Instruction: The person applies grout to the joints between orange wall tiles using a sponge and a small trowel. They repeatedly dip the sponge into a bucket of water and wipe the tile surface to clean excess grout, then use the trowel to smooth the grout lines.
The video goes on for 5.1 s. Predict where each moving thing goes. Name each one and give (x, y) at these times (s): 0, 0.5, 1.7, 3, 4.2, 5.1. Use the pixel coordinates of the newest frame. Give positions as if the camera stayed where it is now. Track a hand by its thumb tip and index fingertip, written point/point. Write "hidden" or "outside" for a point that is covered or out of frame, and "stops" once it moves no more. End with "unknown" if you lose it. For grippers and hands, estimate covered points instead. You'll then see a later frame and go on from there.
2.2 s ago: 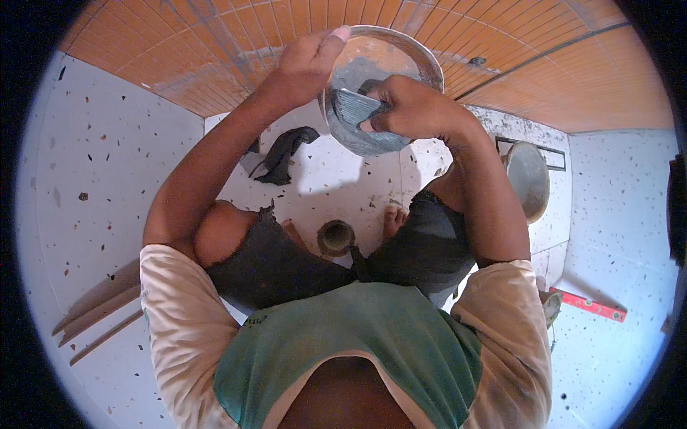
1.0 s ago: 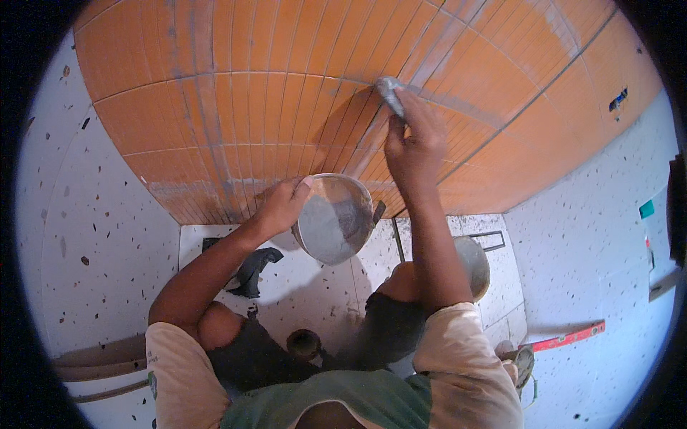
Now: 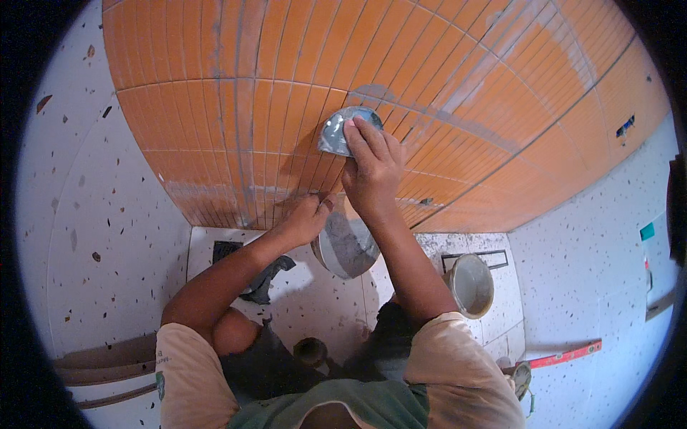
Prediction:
gray half-round rubber grout spreader: (348, 131) (302, 119) (278, 122) (383, 120) (333, 248) (362, 149)
small round bowl of gray grout: (346, 238) (343, 245) (338, 242) (329, 239) (354, 233) (340, 237)
left hand: (332, 198)/(326, 206) (328, 204)/(324, 203) (323, 205)/(320, 204) (316, 206)/(313, 208) (334, 189)/(330, 195) (329, 202)/(325, 210)
right hand: (356, 152)/(352, 124) (312, 145)/(307, 112) (295, 136)/(283, 106) (370, 129)/(382, 113) (344, 265)/(338, 251) (361, 157)/(358, 146)

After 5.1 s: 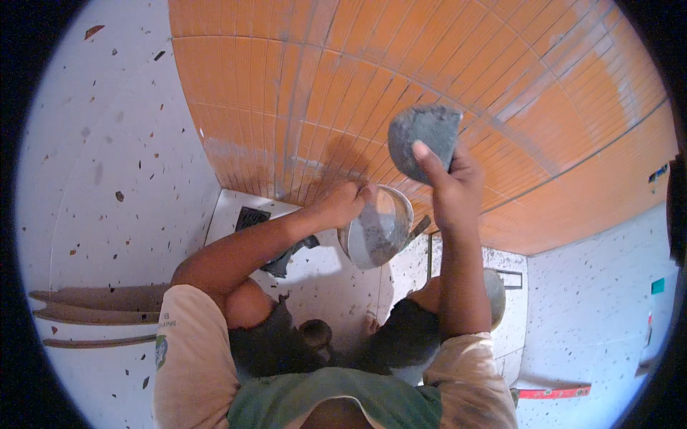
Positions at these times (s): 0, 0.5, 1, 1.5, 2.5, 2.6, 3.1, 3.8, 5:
gray half-round rubber grout spreader: (423, 140) (330, 96) (327, 65) (302, 92) (446, 99) (417, 88) (246, 63) (242, 77) (385, 118)
small round bowl of gray grout: (376, 225) (370, 233) (374, 230) (371, 232) (370, 224) (368, 228) (365, 222) (366, 224) (357, 223)
left hand: (373, 189)/(365, 196) (373, 191)/(367, 192) (375, 190)/(372, 186) (378, 194)/(379, 187) (369, 190)/(366, 192) (371, 195)/(362, 194) (366, 203)/(365, 194) (367, 199)/(366, 193) (357, 191)/(354, 182)
right hand: (421, 148)/(418, 136) (354, 112)/(346, 82) (344, 92)/(330, 61) (329, 107)/(319, 79) (409, 101)/(423, 83) (412, 97)/(424, 79) (266, 86)/(253, 52) (261, 100)/(248, 69) (373, 129)/(381, 130)

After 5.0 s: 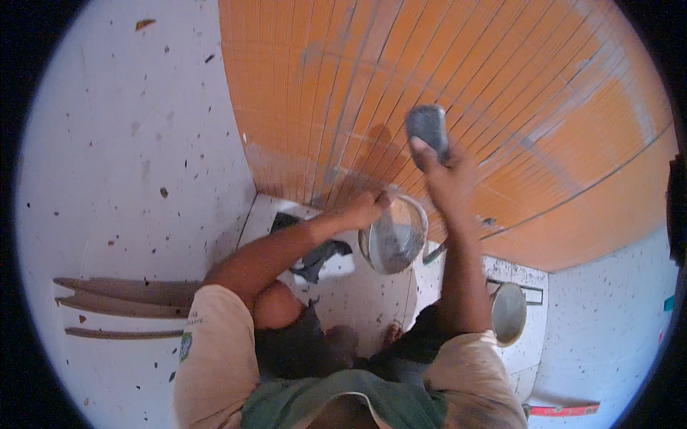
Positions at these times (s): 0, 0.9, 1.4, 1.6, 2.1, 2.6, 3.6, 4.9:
gray half-round rubber grout spreader: (427, 135) (403, 239) (406, 245) (430, 237) (449, 214) (452, 159) (301, 78) (429, 67)
small round bowl of gray grout: (393, 233) (424, 234) (424, 231) (400, 238) (352, 268) stops
left hand: (394, 202)/(391, 194) (415, 191)/(410, 194) (411, 185)/(403, 191) (392, 206)/(384, 205) (354, 250)/(353, 246) (414, 316)/(398, 295) (452, 314)/(453, 299) (435, 331)/(446, 316)
right hand: (416, 146)/(423, 146) (408, 253)/(409, 243) (407, 256)/(404, 248) (435, 244)/(425, 229) (459, 215)/(450, 201) (463, 159)/(454, 139) (323, 93)/(308, 69) (427, 63)/(433, 51)

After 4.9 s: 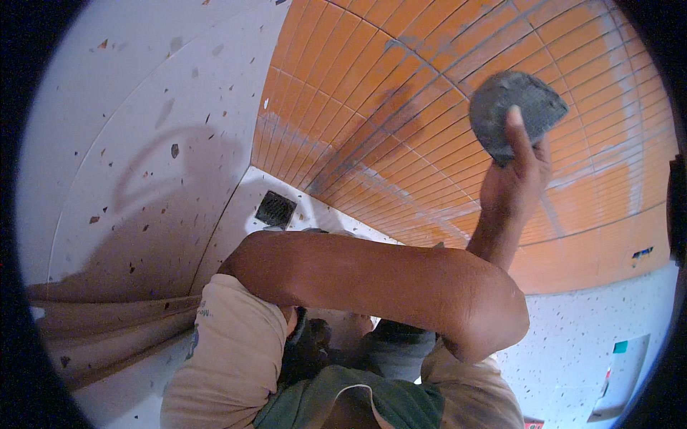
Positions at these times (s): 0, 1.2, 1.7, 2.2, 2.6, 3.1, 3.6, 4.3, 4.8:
gray half-round rubber grout spreader: (513, 113) (501, 188) (462, 78) (354, 57) (334, 56) (385, 51) (374, 70) (306, 25) (332, 28)
left hand: (479, 339)/(482, 327) (368, 103)/(351, 99) (342, 50)/(328, 55) unknown
right hand: (518, 111)/(518, 98) (506, 187)/(505, 175) (453, 83)/(457, 70) (359, 76)/(359, 53) (343, 74)/(341, 50) (385, 76)/(384, 49) (386, 93)/(382, 62) (321, 44)/(320, 14) (334, 49)/(329, 26)

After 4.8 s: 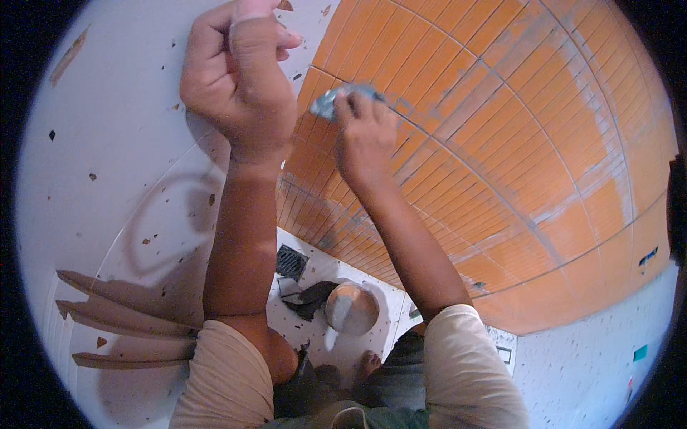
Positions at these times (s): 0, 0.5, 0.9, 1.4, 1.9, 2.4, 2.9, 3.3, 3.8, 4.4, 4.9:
gray half-round rubber grout spreader: (343, 103) (329, 125) (391, 125) (386, 121) (394, 133) (372, 153) (404, 130) (405, 130) (349, 150) (415, 234) (428, 238)
left hand: (242, 10)/(257, 8) (240, 3)/(255, 2) (237, 7)/(253, 8) (240, 7)/(254, 3) (238, 8)/(253, 5) (240, 6)/(254, 2) (237, 2)/(250, 1) (226, 4)/(246, 3) (251, 3)/(269, 6) (392, 182)/(375, 180) (314, 291)/(300, 285)
right hand: (345, 122)/(341, 101) (340, 137)/(330, 120) (394, 146)/(390, 146) (397, 141)/(384, 127) (400, 152)/(392, 131) (380, 168)/(375, 146) (405, 154)/(405, 129) (395, 153)/(415, 123) (347, 161)/(348, 147) (411, 245)/(410, 233) (427, 250)/(427, 230)

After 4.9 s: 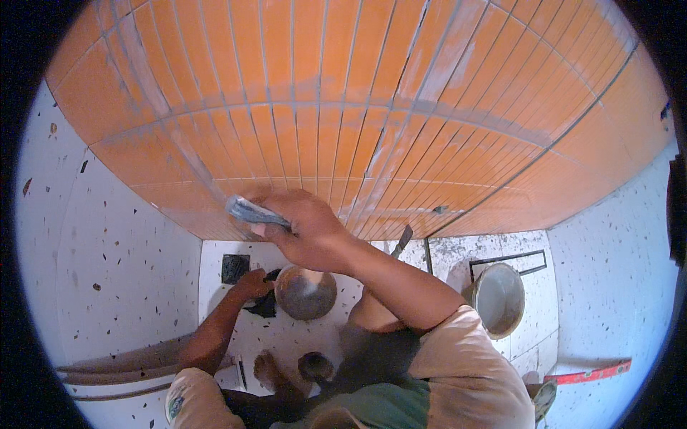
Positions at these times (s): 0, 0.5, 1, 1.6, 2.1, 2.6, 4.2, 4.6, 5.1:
gray half-round rubber grout spreader: (258, 214) (300, 195) (311, 241) (302, 257) (305, 259) (281, 235) (107, 179) (101, 151) (116, 185)
small round bowl of gray grout: (306, 291) (310, 290) (309, 250) (317, 242) (313, 246) (312, 284) (62, 333) stops
left hand: (274, 283)/(263, 281) (282, 286)/(273, 285) (277, 243)/(281, 231) (279, 237)/(286, 232) (279, 246)/(288, 238) (295, 282)/(286, 281) unknown
right hand: (263, 231)/(253, 206) (300, 217)/(296, 203) (329, 249)/(315, 234) (316, 267)/(307, 255) (309, 268)/(305, 261) (283, 234)/(276, 223) (115, 179)/(107, 171) (112, 165)/(105, 160) (125, 184)/(123, 178)

